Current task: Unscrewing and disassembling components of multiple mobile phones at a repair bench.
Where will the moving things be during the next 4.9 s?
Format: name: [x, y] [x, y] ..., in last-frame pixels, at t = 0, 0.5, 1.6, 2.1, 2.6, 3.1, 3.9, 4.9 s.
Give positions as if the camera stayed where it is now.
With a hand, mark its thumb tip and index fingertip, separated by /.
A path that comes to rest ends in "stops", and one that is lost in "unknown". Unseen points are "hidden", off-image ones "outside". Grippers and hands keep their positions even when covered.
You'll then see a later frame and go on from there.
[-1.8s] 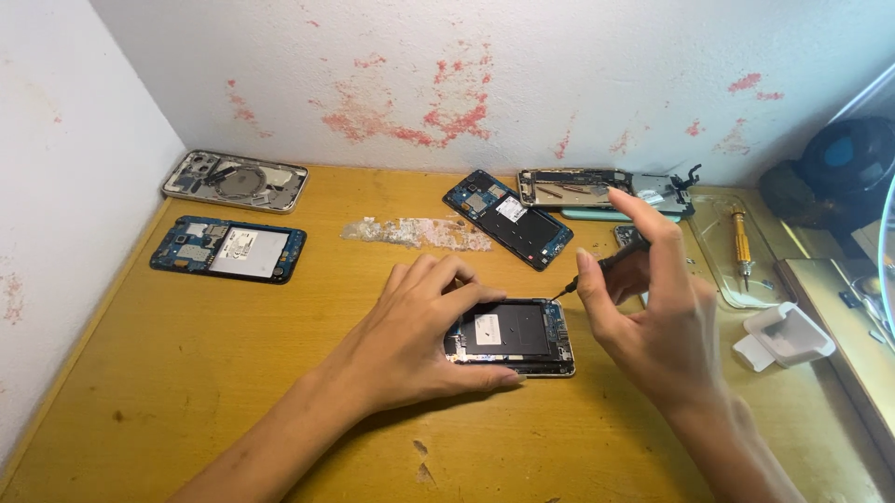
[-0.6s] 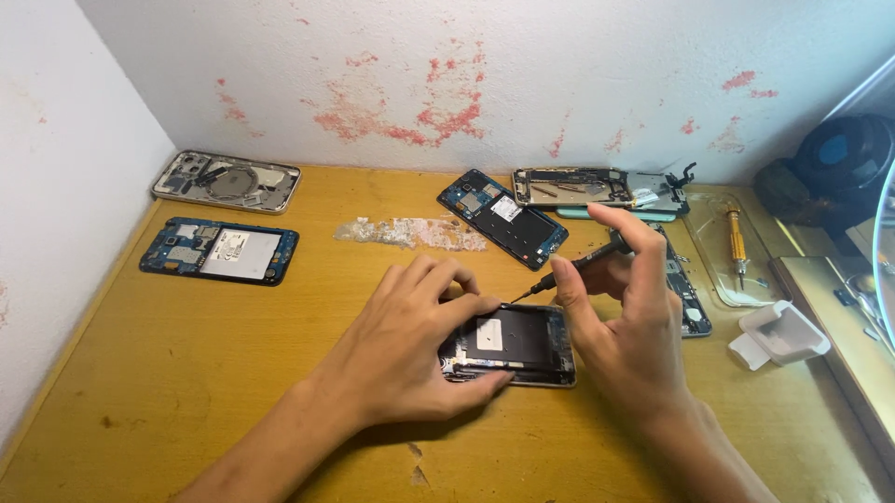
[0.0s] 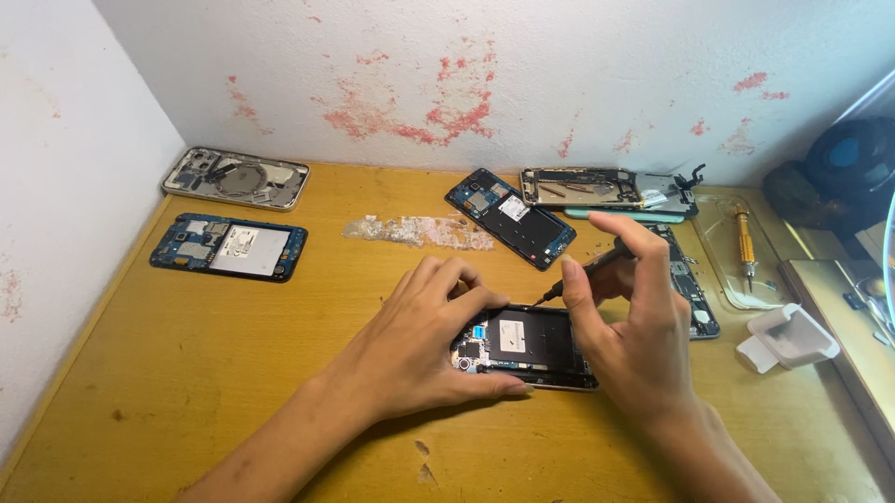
right hand: [567, 267]/[604, 217] [564, 267]/[593, 219] [606, 257]/[606, 207] [607, 248]/[617, 201] [601, 250]/[618, 201] [609, 253]/[619, 204] [618, 252]/[610, 208] [618, 253]/[615, 207]

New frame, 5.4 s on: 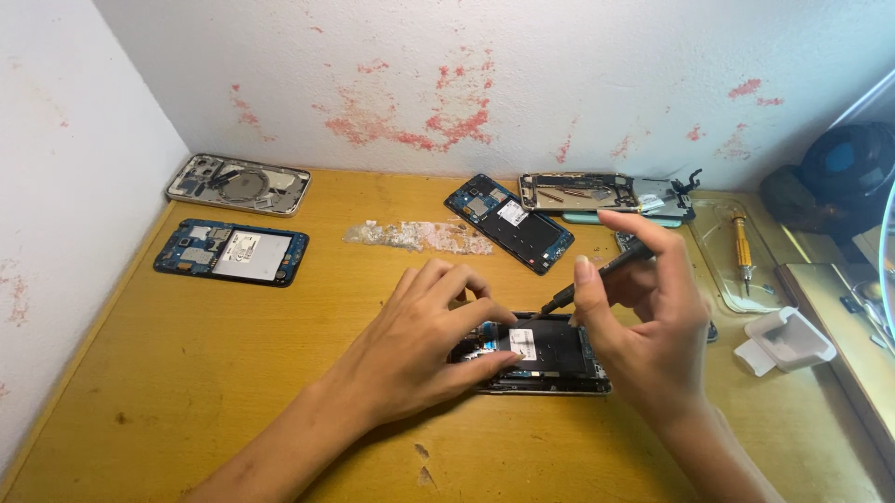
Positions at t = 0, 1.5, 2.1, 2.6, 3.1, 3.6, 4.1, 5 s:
black precision screwdriver: [601, 272] [579, 278] [564, 298] [572, 291] stops
opened phone with silver rim and black battery bay: [530, 354] [541, 354] [548, 365] stops
left hand: [512, 367]/[504, 325] [514, 403]/[501, 313] [519, 416]/[509, 324] stops
right hand: [582, 265]/[612, 216] [559, 276]/[587, 221] [568, 270]/[570, 229] [592, 278]/[586, 218] [593, 270]/[595, 222] [589, 260]/[599, 214] [584, 264]/[595, 218] [584, 265]/[592, 226]

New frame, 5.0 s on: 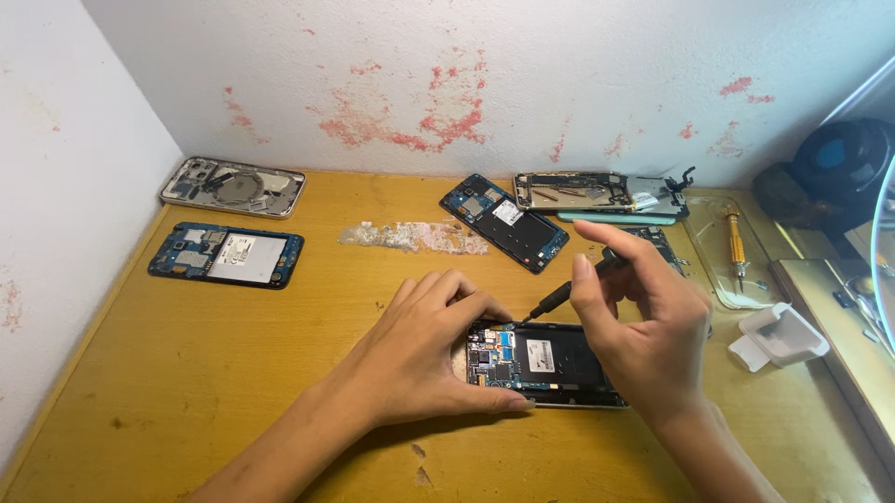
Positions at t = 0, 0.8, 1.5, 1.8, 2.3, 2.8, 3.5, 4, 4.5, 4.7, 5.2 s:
black precision screwdriver: [566, 291] [565, 290] [563, 292] [558, 294] [565, 291] [567, 286] [573, 283] [593, 274] [602, 270] [607, 267] [567, 288]
left hand: [515, 414]/[502, 323] [516, 412]/[503, 322] [515, 413]/[502, 324] [515, 413]/[502, 323] [516, 415]/[502, 325] [517, 415]/[504, 322] [522, 398]/[501, 326] [518, 332]/[498, 318] [526, 326]/[510, 320] [552, 354]/[535, 340] [488, 403]/[465, 329]
right hand: [578, 264]/[586, 225] [566, 268]/[587, 220] [568, 269]/[586, 223] [563, 270]/[575, 223] [589, 278]/[576, 219] [549, 283]/[580, 219] [559, 274]/[584, 216] [576, 264]/[608, 211] [583, 260]/[615, 209] [589, 251]/[622, 204] [551, 285]/[594, 222]

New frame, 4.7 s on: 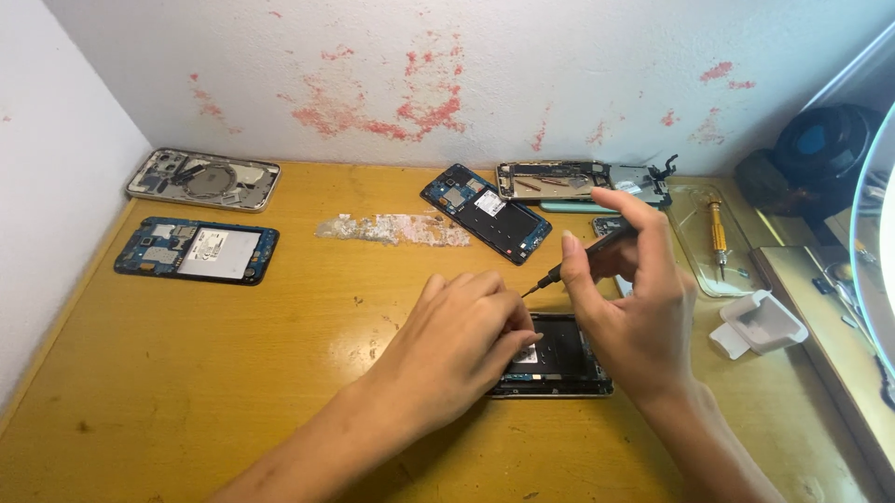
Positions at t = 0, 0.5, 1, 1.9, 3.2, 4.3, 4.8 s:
black precision screwdriver: [586, 256] [546, 278] [522, 284] [467, 302] [488, 298] [502, 296] [499, 296]
opened phone with silver rim and black battery bay: [531, 355] [525, 358] [526, 354] [507, 356] [519, 355] stops
left hand: [531, 344]/[515, 331] [468, 395]/[445, 320] [479, 399]/[455, 317] stops
right hand: [569, 240]/[601, 192] [530, 275]/[572, 211] [508, 290]/[547, 227] [465, 271]/[460, 234] [500, 270]/[503, 224] [525, 269]/[519, 222] [515, 266]/[525, 217]

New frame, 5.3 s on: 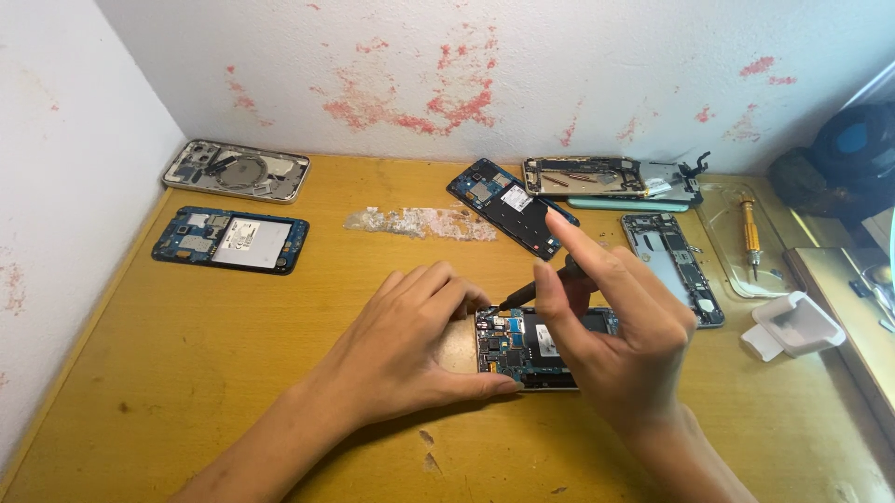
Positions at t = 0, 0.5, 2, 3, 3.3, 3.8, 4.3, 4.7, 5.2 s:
black precision screwdriver: [531, 291] [540, 286] [632, 240] [551, 290] [550, 290] [508, 306] [522, 299] stops
left hand: [505, 391]/[480, 309] [506, 390]/[478, 309] [550, 363]/[548, 317] [510, 394]/[487, 305] [511, 397]/[486, 308] [512, 396]/[484, 309] [511, 398]/[489, 306] [510, 395]/[478, 301] [511, 395]/[474, 310]
right hand: [547, 264]/[560, 209] [565, 267]/[561, 215] [624, 223]/[677, 182] [527, 290]/[558, 237] [529, 289]/[560, 236] [510, 270]/[512, 231] [518, 277]/[525, 216] [543, 264]/[543, 211] [538, 265]/[543, 211]

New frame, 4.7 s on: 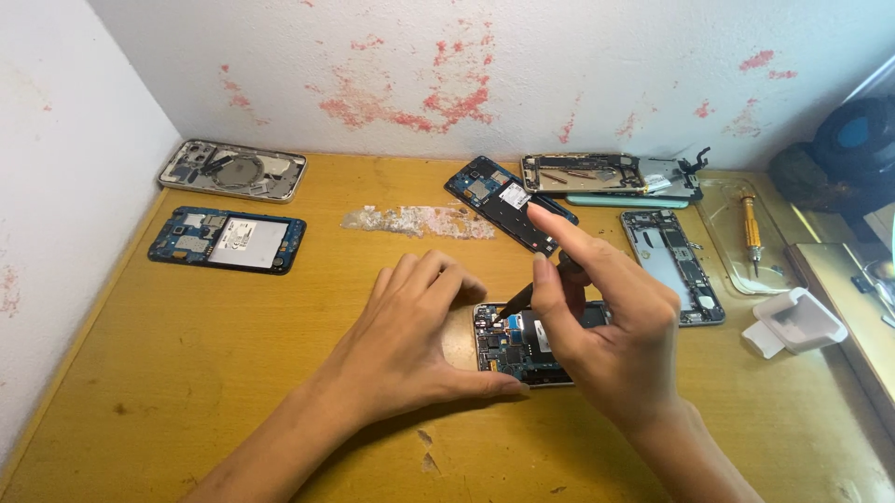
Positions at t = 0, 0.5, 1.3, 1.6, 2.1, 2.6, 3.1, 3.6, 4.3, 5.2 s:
black precision screwdriver: [527, 295] [526, 296] [529, 296] [532, 296] [534, 292] [541, 290] [547, 285] [561, 278] [576, 270] [590, 258]
left hand: [509, 393]/[476, 299] [510, 393]/[473, 308] [510, 395]/[470, 311] [510, 393]/[470, 312] [508, 392]/[471, 312] [511, 394]/[470, 311] [502, 368]/[473, 305] [489, 342]/[477, 324] [492, 328]/[477, 317] [500, 314]/[484, 309]
right hand: [541, 262]/[540, 207] [535, 262]/[540, 208] [542, 264]/[545, 212] [544, 263]/[552, 207] [548, 261]/[553, 208] [555, 256]/[556, 214] [558, 253]/[560, 211] [581, 241]/[576, 208] [598, 234]/[593, 201] [619, 222]/[601, 204]

